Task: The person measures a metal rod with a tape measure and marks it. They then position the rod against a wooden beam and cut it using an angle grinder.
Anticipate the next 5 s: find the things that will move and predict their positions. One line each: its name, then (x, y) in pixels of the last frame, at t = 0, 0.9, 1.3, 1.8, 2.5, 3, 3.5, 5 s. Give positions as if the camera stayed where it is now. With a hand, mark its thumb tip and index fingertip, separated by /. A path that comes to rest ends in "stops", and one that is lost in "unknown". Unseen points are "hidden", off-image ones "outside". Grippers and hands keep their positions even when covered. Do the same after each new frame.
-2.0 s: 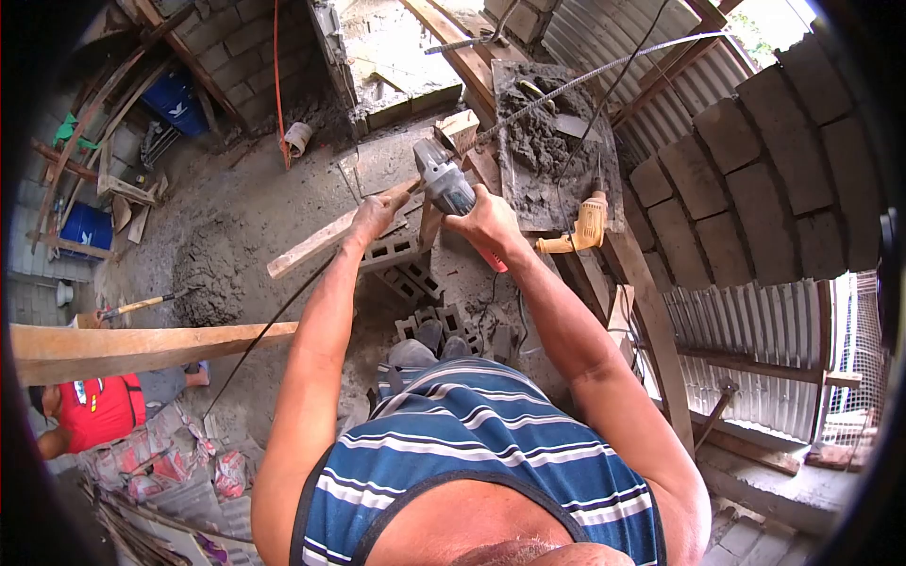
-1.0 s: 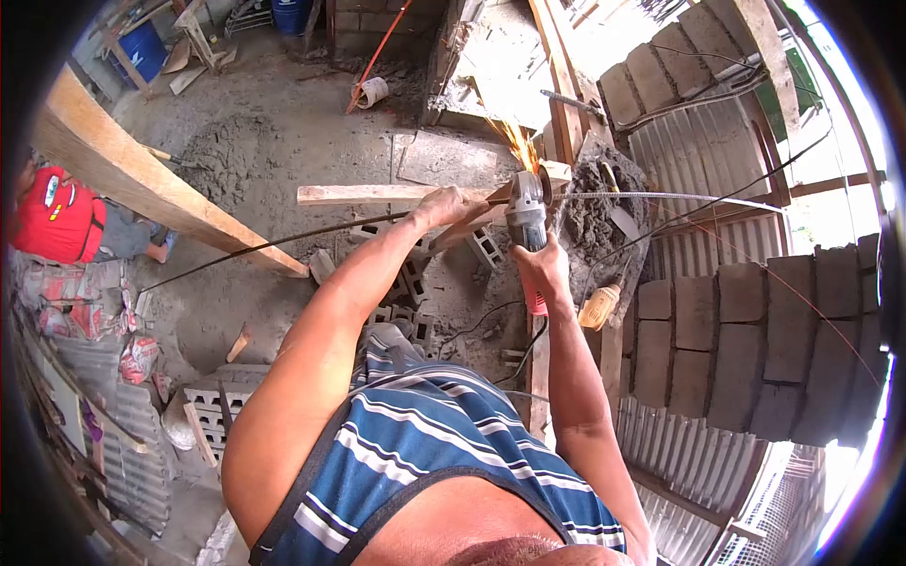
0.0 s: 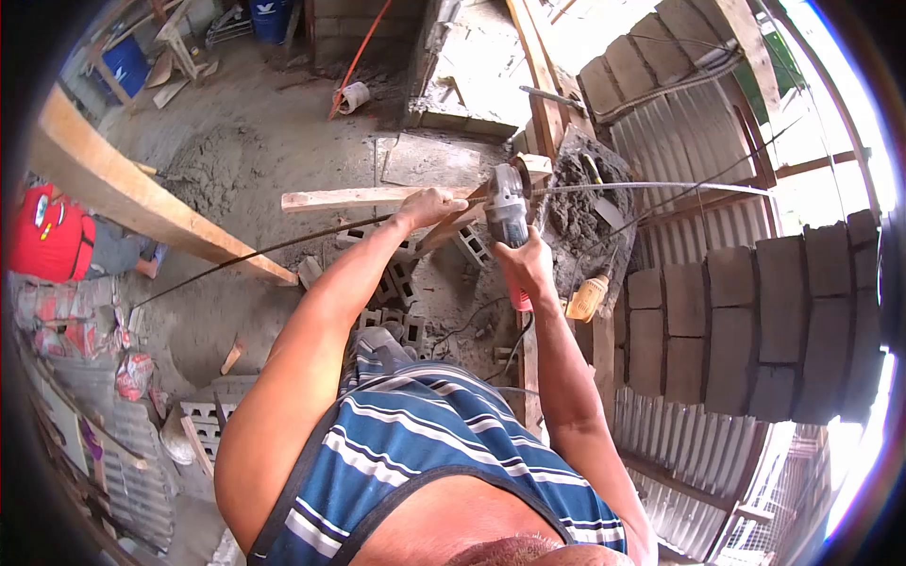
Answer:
gray and red angle grinder: (510, 226) (509, 234) (515, 230) (512, 233) (508, 235) (507, 234) (534, 244) (474, 312)
long steel rebar rod: (471, 200) (478, 219) (478, 215) (482, 217) (479, 218) (481, 212) (469, 214) (393, 233)
left hand: (466, 203)/(450, 205) (477, 218)/(457, 221) (472, 220)/(460, 221) (482, 217)/(462, 223) (478, 217)/(460, 224) (479, 213)/(463, 218) (468, 223)/(451, 217) (369, 243)/(370, 235)
right hand: (500, 241)/(522, 231) (501, 248)/(522, 243) (508, 250)/(532, 242) (508, 250)/(529, 244) (503, 251)/(525, 245) (502, 250)/(523, 245) (514, 253)/(526, 245) (458, 316)/(473, 305)

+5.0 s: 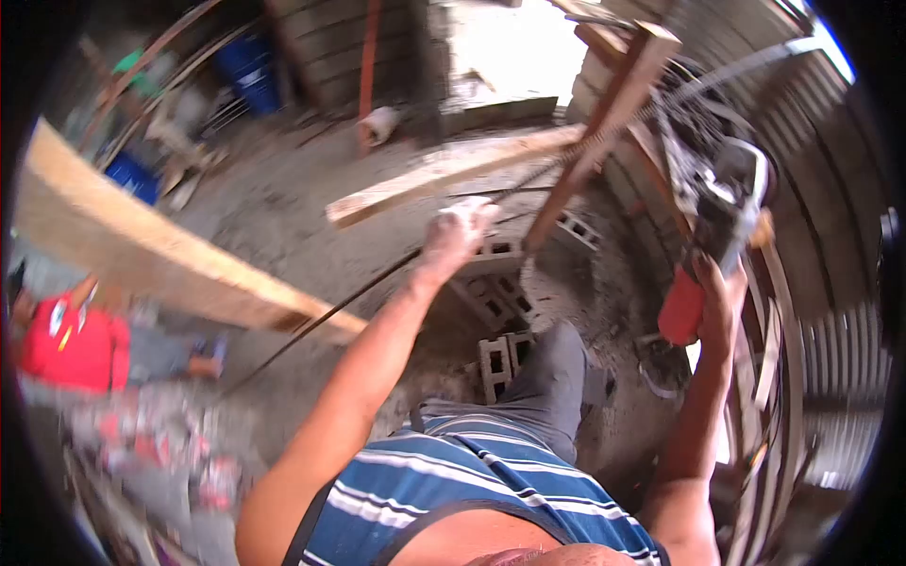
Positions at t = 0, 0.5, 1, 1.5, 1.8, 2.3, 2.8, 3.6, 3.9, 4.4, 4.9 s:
gray and red angle grinder: (715, 241) (605, 297) (613, 324) (621, 370) (679, 387) (663, 409) (538, 396) (442, 393) (415, 366) (398, 355) (399, 371)
long steel rebar rod: (521, 184) (414, 239) (300, 295) (161, 348) (198, 325) (329, 231) (352, 300) (361, 315) (379, 315) (386, 332) (318, 301)
left hand: (489, 210)/(485, 202) (336, 289)/(333, 295) (295, 305)/(289, 309) (174, 355)/(167, 364) (178, 369)/(164, 374) (202, 369)/(195, 366) (235, 379)/(232, 376) (357, 320)/(363, 315) (378, 321)/(377, 321) (381, 335)/(382, 337) (315, 305)/(314, 301)
right hand: (701, 254)/(700, 236) (574, 306)/(600, 288) (590, 302)/(573, 326) (600, 355)/(588, 352) (649, 375)/(645, 363) (641, 414)/(660, 391) (502, 403)/(542, 375) (420, 404)/(457, 384) (398, 384)/(434, 357) (384, 373)/(418, 344) (377, 389)/(414, 359)

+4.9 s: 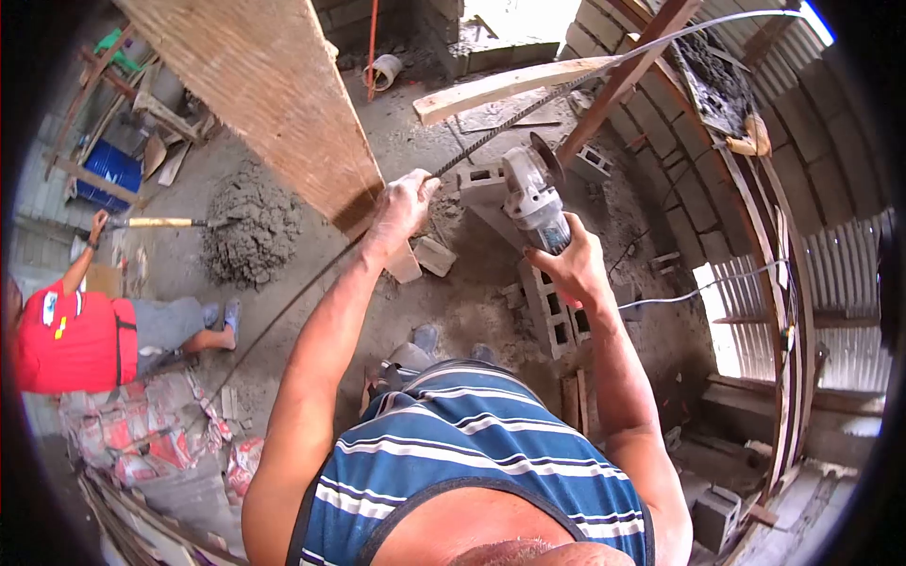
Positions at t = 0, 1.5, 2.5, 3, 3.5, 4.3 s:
gray and red angle grinder: (548, 228) (420, 209) (400, 197) stops
long steel rebar rod: (437, 174) (323, 172) (325, 166) (324, 165) (321, 166) (328, 163)
left hand: (438, 176)/(428, 178) (321, 181)/(282, 155) (324, 178)/(291, 159) (323, 176)/(292, 170) (320, 177)/(294, 169) (314, 181)/(278, 159)
right hand: (531, 249)/(555, 217) (412, 237)/(440, 183) (396, 234)/(427, 187) (397, 229)/(429, 177) (399, 231)/(428, 177) (382, 232)/(414, 187)

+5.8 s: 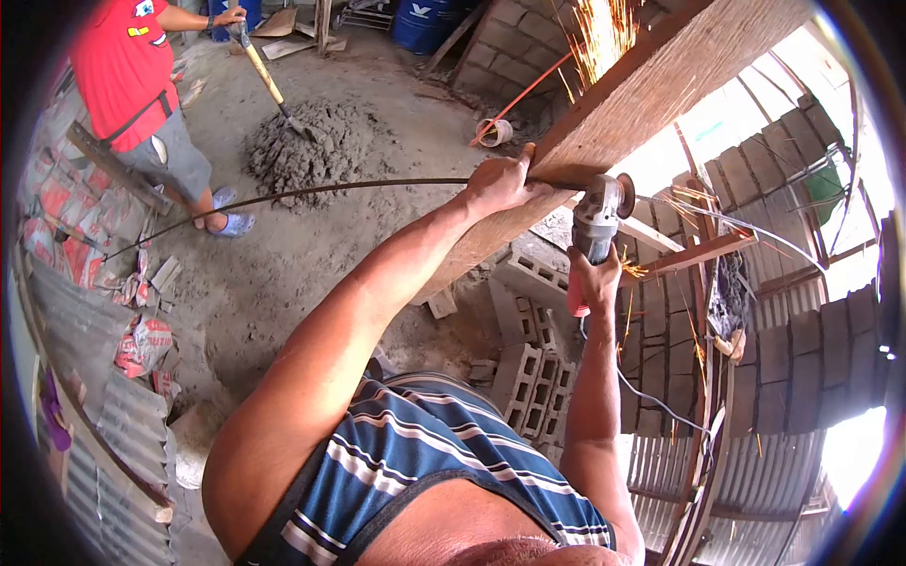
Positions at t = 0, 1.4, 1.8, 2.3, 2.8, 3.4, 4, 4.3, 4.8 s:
gray and red angle grinder: (593, 238) (603, 276) (585, 268) (586, 258) stops
long steel rebar rod: (552, 181) (540, 216) (550, 224) stops
left hand: (545, 188)/(523, 140) (543, 218)/(525, 179) (551, 231)/(545, 222) (560, 222)/(534, 217) stops
right hand: (574, 247)/(591, 234) (586, 279)/(601, 270) (574, 279)/(593, 267) (576, 270)/(594, 265) (573, 267)/(591, 260) (573, 266)/(591, 261) (577, 271)/(595, 264) stops

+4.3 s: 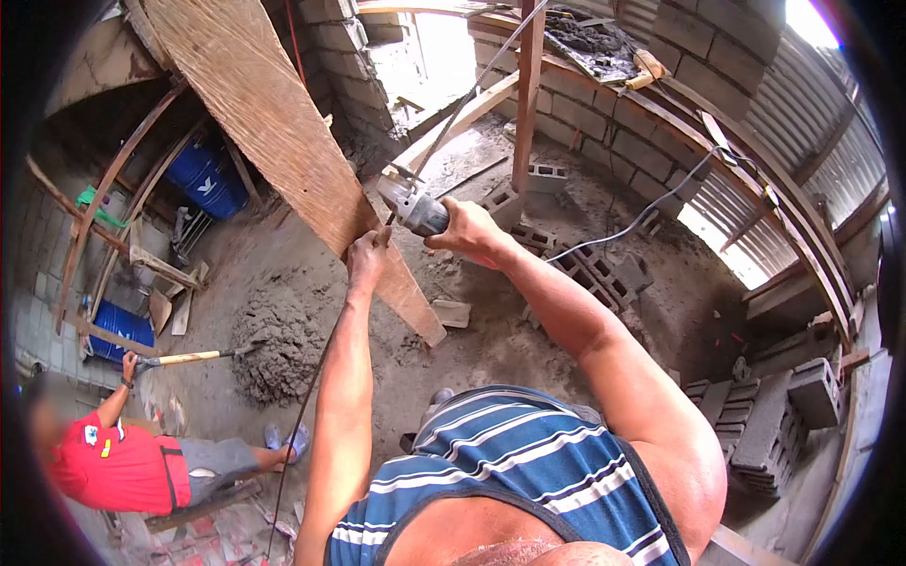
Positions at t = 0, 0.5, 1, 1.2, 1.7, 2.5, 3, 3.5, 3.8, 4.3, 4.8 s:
right hand: (432, 240)/(446, 208) (432, 239)/(443, 213) (423, 240)/(434, 214) (424, 241)/(434, 214) (422, 239)/(430, 217) (423, 238)/(429, 217) (419, 239)/(425, 220) (421, 236)/(425, 216) (423, 237)/(427, 216) (423, 239)/(427, 220) (428, 234)/(433, 215)

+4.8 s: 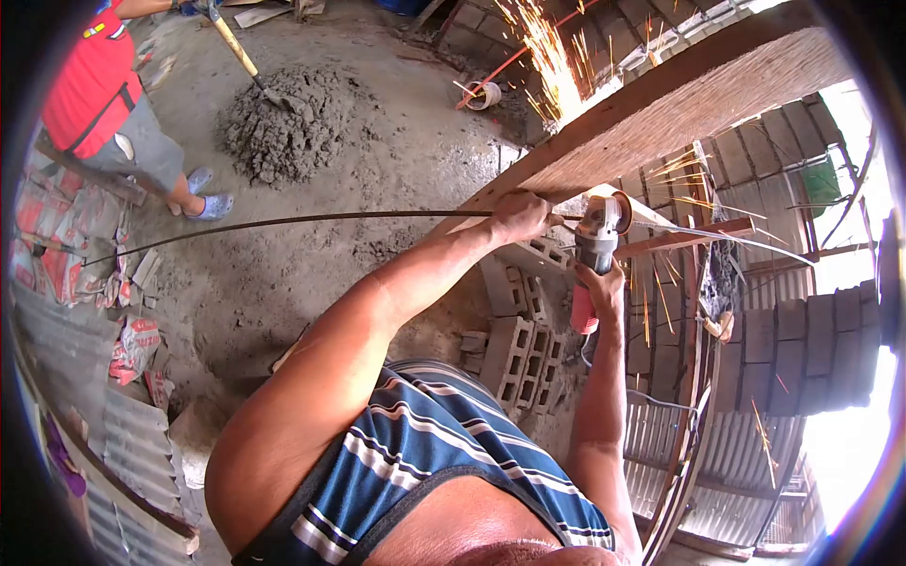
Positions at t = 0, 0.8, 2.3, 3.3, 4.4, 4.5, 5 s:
gray and red angle grinder: (595, 255) (595, 257) (596, 256) (596, 259) (631, 309) (629, 313) (616, 332)
long steel rebar rod: (563, 216) (564, 217) (563, 218) (563, 217) (563, 228) (562, 229) (561, 244)
left hand: (559, 218)/(541, 212) (559, 217)/(545, 210) (560, 219)/(536, 216) (562, 218)/(542, 214) (562, 231)/(553, 217) (565, 232)/(554, 223) (562, 250)/(555, 240)
right hand: (580, 263)/(589, 253) (582, 265)/(589, 255) (582, 263)/(589, 255) (583, 266)/(589, 257) (621, 309)/(627, 300) (619, 313)/(624, 306) (608, 333)/(612, 326)

